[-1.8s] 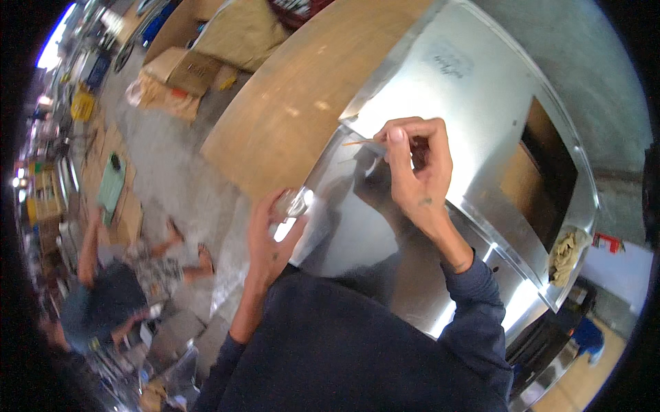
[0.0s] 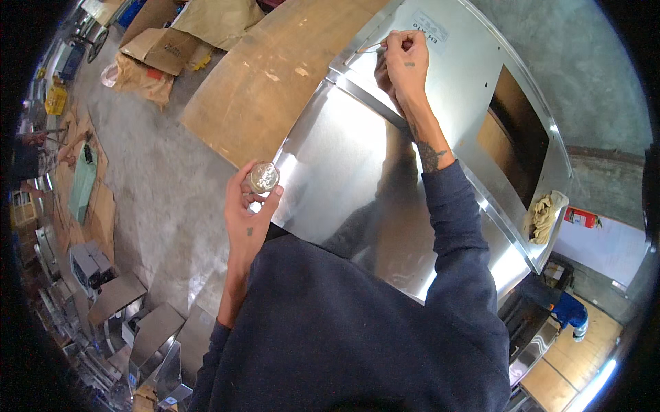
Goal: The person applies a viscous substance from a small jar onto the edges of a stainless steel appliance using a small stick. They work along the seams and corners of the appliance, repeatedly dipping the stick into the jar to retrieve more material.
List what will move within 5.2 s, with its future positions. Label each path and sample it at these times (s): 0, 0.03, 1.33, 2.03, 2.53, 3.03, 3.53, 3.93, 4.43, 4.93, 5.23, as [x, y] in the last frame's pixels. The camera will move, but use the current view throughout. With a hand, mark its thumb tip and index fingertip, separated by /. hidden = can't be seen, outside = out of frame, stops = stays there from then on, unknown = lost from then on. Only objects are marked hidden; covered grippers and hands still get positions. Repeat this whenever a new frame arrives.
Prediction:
small glass jar: [262, 178] [264, 178] [266, 174] [281, 154] [279, 156] [264, 168] stops
thin wooden stick: [371, 49] [372, 51] [373, 48] [289, 149] [309, 129] [393, 28] [384, 31] [384, 32] [383, 32] [384, 32] [405, 27]
left hand: [277, 190]/[255, 164] [278, 190]/[256, 163] [278, 184]/[255, 156] [291, 170]/[270, 135] [291, 174]/[269, 138] [277, 182]/[256, 152] stops
right hand: [391, 31]/[393, 38] [392, 31]/[394, 39] [393, 28]/[394, 36] [303, 150]/[305, 142] [332, 121]/[337, 117] [413, 18]/[411, 24] [406, 20]/[407, 25] [404, 19]/[405, 26] [403, 20]/[404, 26] [406, 20]/[406, 26] [425, 21]/[423, 26]

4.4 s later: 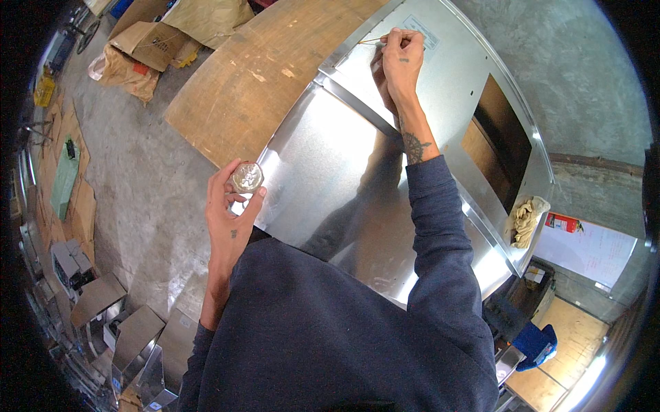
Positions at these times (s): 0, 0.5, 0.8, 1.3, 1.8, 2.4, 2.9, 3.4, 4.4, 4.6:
small glass jar: [245, 178] [246, 178] [246, 177] [267, 159] [269, 162] [252, 170] stops
thin wooden stick: [373, 40] [374, 40] [396, 36] [280, 157] [283, 154] [398, 27] [385, 30] [385, 31] [398, 31] [388, 34]
left hand: [260, 191]/[239, 160] [261, 191]/[238, 161] [260, 189]/[238, 160] [279, 176]/[257, 137] [281, 178]/[258, 140] [264, 184]/[242, 153] [260, 187]/[238, 158] [261, 188]/[240, 159] [260, 188]/[238, 157] [263, 184]/[240, 152]
right hand: [395, 29]/[394, 36] [397, 29]/[397, 35] [417, 31]/[414, 36] [293, 159]/[295, 151] [302, 151]/[305, 143] [419, 22]/[419, 29] [402, 22]/[405, 27] [401, 22]/[404, 27] [415, 23]/[416, 31] [411, 31]/[412, 40]

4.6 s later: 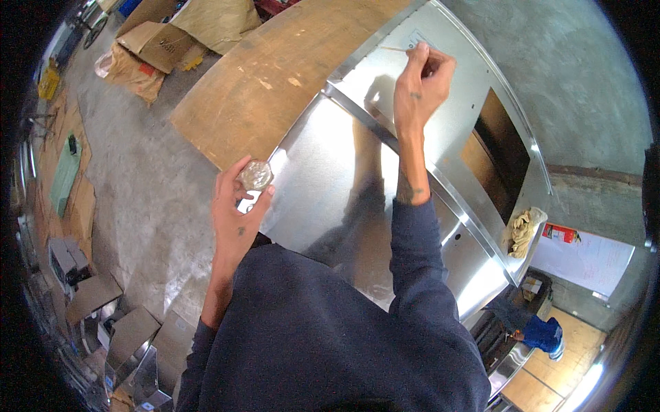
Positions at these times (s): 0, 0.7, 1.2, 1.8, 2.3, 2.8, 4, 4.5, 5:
small glass jar: [256, 175] [281, 161] [269, 166] [254, 177] [256, 179] [255, 179] [254, 179] [255, 173] [270, 167]
thin wooden stick: [395, 48] [290, 158] [411, 50] [406, 34] [402, 32] [400, 33] [400, 34] [394, 67] [278, 164]
left hand: [269, 189]/[247, 157] [290, 179]/[273, 138] [280, 182]/[259, 146] [263, 191]/[243, 160] [265, 192]/[247, 160] [264, 192]/[247, 161] [263, 193]/[246, 162] [270, 188]/[249, 157] [283, 184]/[263, 145]
right hand: [418, 47]/[418, 55] [297, 158]/[301, 153] [441, 52]/[435, 60] [425, 27]/[426, 35] [417, 25]/[420, 33] [416, 24]/[419, 32] [418, 25]/[419, 34] [419, 64]/[416, 73] [293, 168]/[296, 162]

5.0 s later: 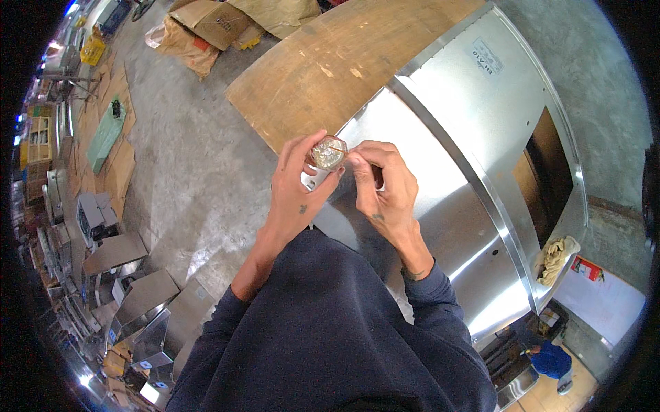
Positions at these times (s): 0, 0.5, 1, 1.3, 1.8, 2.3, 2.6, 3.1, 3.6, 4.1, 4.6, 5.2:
small glass jar: [328, 153] [327, 154] [313, 154] [308, 155] [314, 155] [313, 158] [314, 158] [314, 158] [314, 158] [324, 152] [334, 148] [335, 126]
thin wooden stick: [338, 151] [356, 145] [492, 29] [482, 34] [475, 33] [473, 33] [473, 33] [474, 32] [481, 33] [445, 95] [348, 144] [411, 115]
left hand: [339, 172]/[323, 130] [337, 172]/[323, 133] [323, 170]/[311, 133] [318, 171]/[304, 136] [322, 171]/[310, 137] [324, 174]/[309, 139] [324, 174]/[310, 139] [325, 174]/[310, 139] [323, 175]/[308, 139] [333, 170]/[319, 132] [341, 168]/[330, 125] [344, 143]/[333, 103]
right hand: [353, 157]/[357, 152] [377, 142]/[383, 141] [517, 36]/[513, 42] [499, 34]/[497, 41] [492, 30]/[493, 38] [491, 30]/[491, 38] [491, 30]/[491, 37] [491, 30]/[491, 37] [501, 33]/[499, 40] [470, 94]/[465, 100] [355, 154]/[361, 147] [433, 120]/[436, 120]

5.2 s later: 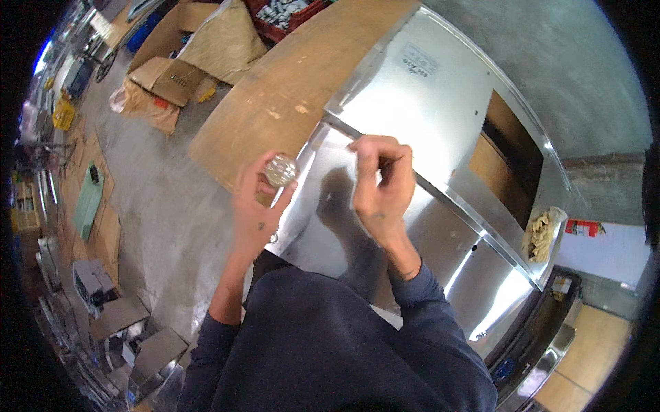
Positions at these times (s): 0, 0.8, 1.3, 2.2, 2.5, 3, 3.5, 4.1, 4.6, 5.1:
small glass jar: [279, 171] [357, 26] [366, 23] stops
thin wooden stick: [339, 146] [419, 33] [412, 32] stops
left hand: [292, 185]/[273, 150] [370, 33]/[351, 17] [378, 28]/[354, 17] [377, 31]/[355, 20] [378, 30]/[357, 18] stops
right hand: [361, 146]/[365, 145] [439, 33]/[437, 39] [430, 28]/[428, 36] stops

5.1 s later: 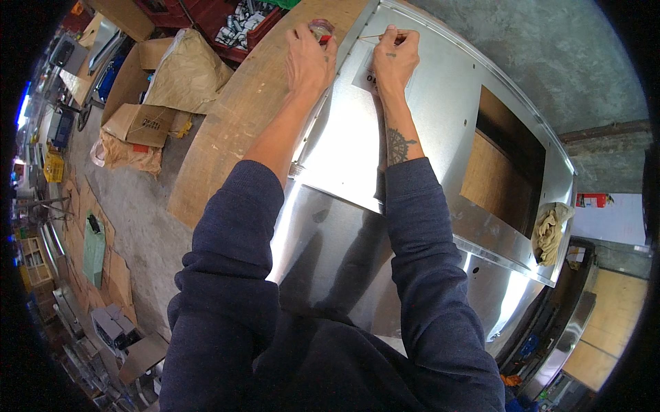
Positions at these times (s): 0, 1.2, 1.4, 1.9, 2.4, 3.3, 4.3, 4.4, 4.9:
thin wooden stick: [371, 37] [341, 21] [340, 26] [386, 20] [381, 25] [378, 25] [370, 15] [358, 15] [344, 22]
left hand: [334, 40]/[306, 28] [333, 40]/[317, 21] [336, 40]/[320, 19] [334, 39]/[311, 24] stops
right hand: [392, 26]/[393, 35] [349, 14]/[355, 15] [348, 19]/[354, 19] [404, 15]/[401, 21] [399, 24]/[395, 27] [395, 23]/[390, 26] [390, 8]/[388, 15] [368, 12]/[367, 18] [358, 15]/[359, 19]

